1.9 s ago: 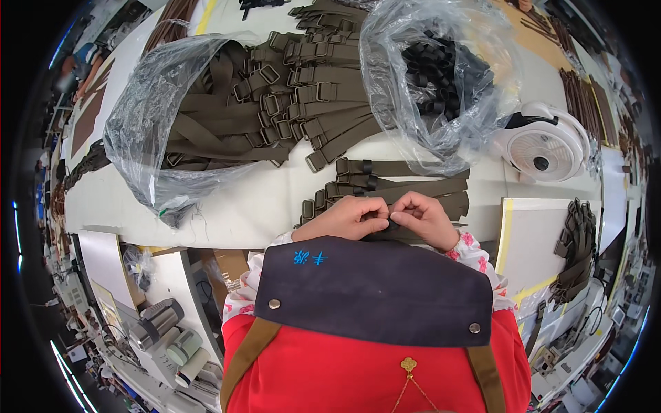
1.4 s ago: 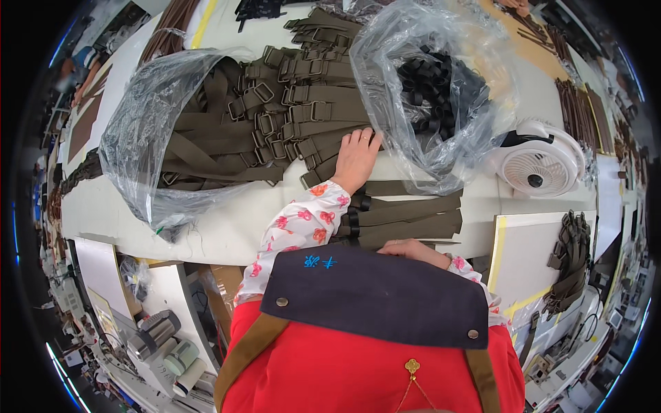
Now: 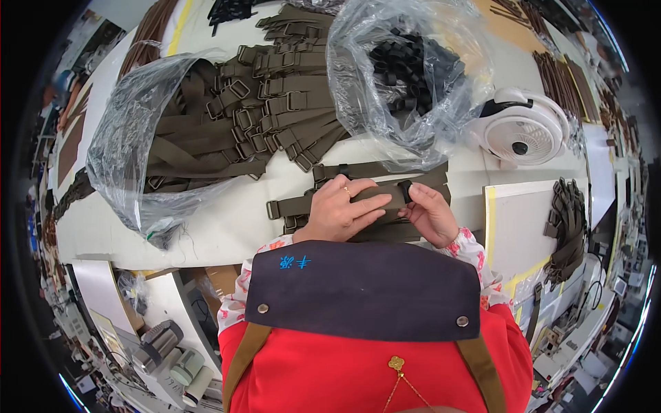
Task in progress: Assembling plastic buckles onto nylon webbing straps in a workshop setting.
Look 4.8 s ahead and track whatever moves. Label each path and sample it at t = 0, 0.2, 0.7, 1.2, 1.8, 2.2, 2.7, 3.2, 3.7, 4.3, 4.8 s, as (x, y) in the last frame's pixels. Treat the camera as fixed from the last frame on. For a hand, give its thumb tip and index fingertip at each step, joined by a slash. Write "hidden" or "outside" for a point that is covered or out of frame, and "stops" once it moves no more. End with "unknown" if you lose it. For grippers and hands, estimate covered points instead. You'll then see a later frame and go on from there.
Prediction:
olive webbing strap: (336, 202) (344, 202) (346, 205) (341, 210) (373, 195) (381, 186) hidden hidden hidden hidden hidden
black keeper loop: (406, 191) (401, 195) (392, 197) (369, 202) (346, 195) (333, 192) hidden hidden hidden hidden hidden
olive webbing strap: hidden hidden hidden hidden hidden hidden hidden (305, 170) (277, 193) (310, 197) (299, 213)
black keeper loop: hidden hidden hidden hidden hidden hidden (395, 111) (405, 127) (381, 163) (378, 175) (375, 196)
left hand: (378, 214)/(387, 199) (374, 213)/(382, 202) (370, 208)/(379, 200) (379, 212)/(373, 190) (350, 208)/(347, 198) (327, 204)/(340, 193) (318, 122)/(320, 104) (278, 188)/(281, 182) (319, 173)/(314, 154) (345, 195)/(344, 178) (362, 212)/(361, 198)
right hand: (413, 187)/(404, 186) (409, 192)/(399, 192) (399, 195)/(391, 198) (381, 207)/(375, 206) (429, 192)/(425, 181) (451, 161)/(444, 151) (398, 118)/(395, 111) (398, 134)/(402, 129) (386, 165)/(379, 174) (383, 171)/(375, 163) (374, 204)/(369, 196)

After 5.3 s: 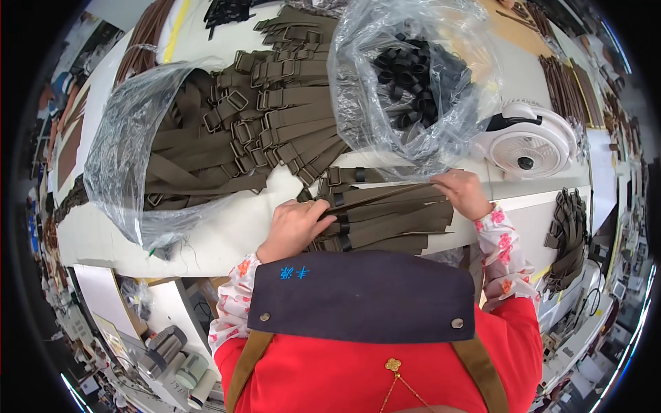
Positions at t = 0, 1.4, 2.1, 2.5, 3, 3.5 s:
olive webbing strap: hidden (304, 128) (293, 219) (290, 211) (296, 219) (308, 229)
black keeper loop: hidden (408, 179) (376, 202) (377, 200) (376, 203) (377, 219)
left hand: (334, 218)/(322, 213) (290, 139)/(292, 128) (254, 232)/(252, 217) (330, 218)/(339, 195) (330, 216)/(347, 195) (351, 234)/(358, 225)
right hand: (434, 187)/(433, 181) (406, 182)/(407, 168) (379, 201)/(376, 190) (385, 199)/(379, 194) (382, 204)/(379, 197) (380, 221)/(376, 215)

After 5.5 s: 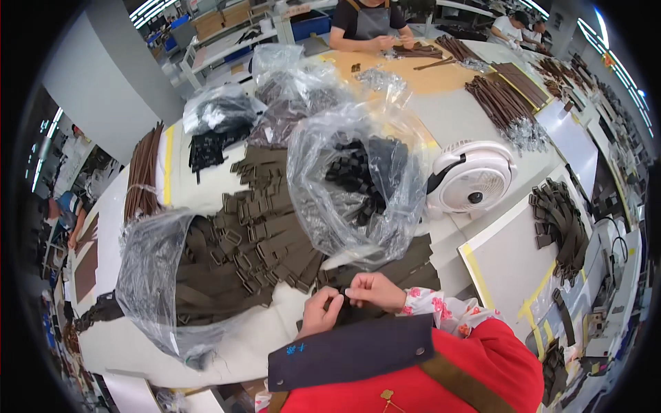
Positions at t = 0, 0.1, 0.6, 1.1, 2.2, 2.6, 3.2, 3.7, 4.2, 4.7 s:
olive webbing strap: hidden hidden hidden hidden (296, 308) (300, 313) (320, 320) (322, 324) (360, 293) hidden
black keeper loop: (343, 293) (342, 295) (350, 302) (357, 302) (368, 298) (369, 288) (372, 294) (364, 301) hidden hidden
left hand: (340, 295)/(338, 295) (344, 308)/(341, 308) (349, 311)/(343, 308) (298, 244)/(291, 234) (302, 308)/(298, 294) (333, 298)/(331, 279) (346, 319)/(345, 308) (350, 310)/(346, 303) (345, 314)/(336, 310) (361, 309)/(360, 287)
right hand: (348, 289)/(351, 293) (352, 299)/(348, 294) (355, 309)/(350, 301) (357, 309)/(354, 304) (369, 302)/(364, 298) (371, 285)/(363, 285) (373, 291)/(370, 292) (363, 297)/(364, 299) (408, 276)/(404, 271) (396, 220)/(380, 207)

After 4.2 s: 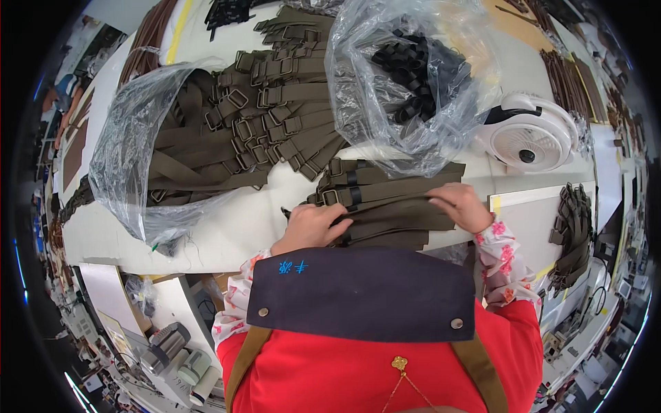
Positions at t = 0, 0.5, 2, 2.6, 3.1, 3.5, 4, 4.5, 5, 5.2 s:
olive webbing strap: hidden hidden hidden (314, 147) (278, 200) (282, 202) (312, 226) (319, 238) (329, 236) (377, 219)
black keeper loop: hidden hidden (361, 206) (366, 208) (369, 209) (377, 200) (372, 210) (371, 238) (352, 234) hidden
left hand: (349, 223)/(340, 215) (364, 220)/(371, 194) (358, 210)/(356, 202) (292, 170)/(299, 150) (306, 191)/(299, 172) (309, 184)/(316, 170) (340, 232)/(342, 223) (343, 253)/(348, 247) (360, 245)/(355, 223) (338, 230)/(340, 217)
right hand: (433, 204)/(431, 195) (442, 135)/(431, 113) (366, 211)/(361, 199) (373, 243)/(369, 237) (368, 218)/(367, 206) (378, 202)/(372, 193) (374, 210)/(366, 201) (371, 234)/(361, 231) (367, 238)/(364, 232) (429, 221)/(431, 215)

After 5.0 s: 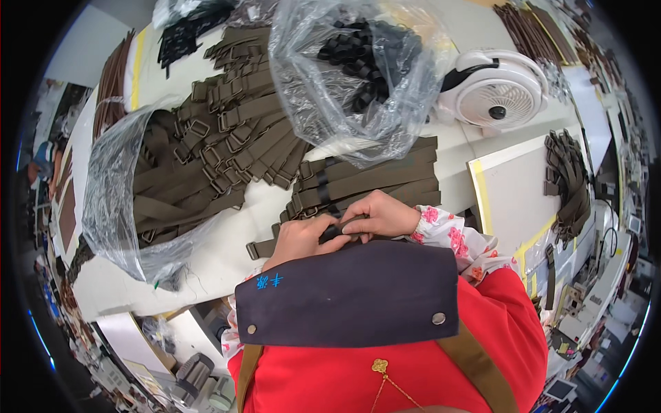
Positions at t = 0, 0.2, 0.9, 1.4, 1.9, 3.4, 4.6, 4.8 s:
olive webbing strap: (310, 240) (353, 212) hidden hidden hidden hidden hidden hidden
bundle of olive straps with black loops: (364, 186) (364, 186) (364, 186) (352, 210) (344, 212) (347, 239) (535, 263) (537, 221)
left hand: (342, 242)/(332, 221) (319, 232)/(317, 219) (342, 255)/(345, 229) (341, 244)/(344, 229) (343, 257)/(352, 250) (340, 235)/(340, 229) (543, 239)/(541, 235) (543, 212)/(541, 219)
right hand: (347, 233)/(344, 228) (406, 202)/(408, 196) (395, 167)/(407, 135) (378, 206)/(387, 172) (365, 206)/(365, 174) (353, 270)/(350, 231) (532, 273)/(543, 255) (538, 246)/(544, 224)

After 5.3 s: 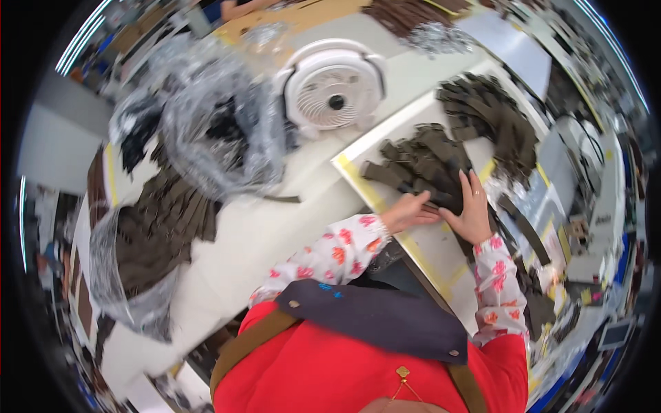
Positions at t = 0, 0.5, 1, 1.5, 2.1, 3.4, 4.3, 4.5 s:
black keeper loop: hidden hidden hidden hidden hidden hidden (247, 167) (228, 190)
left hand: (430, 189)/(437, 205) (284, 252)/(289, 246) (165, 391)/(141, 358) outside/(114, 390) (279, 362)/(280, 361) (279, 337)/(278, 341) (191, 213)/(188, 210) (187, 173)/(186, 163)
right hand: (447, 212)/(460, 175) (460, 209)/(448, 178) (310, 301)/(271, 281) (333, 263)/(328, 259) (350, 291)/(348, 277) (276, 285)/(283, 280) (248, 172)/(248, 165) (233, 197)/(224, 179)

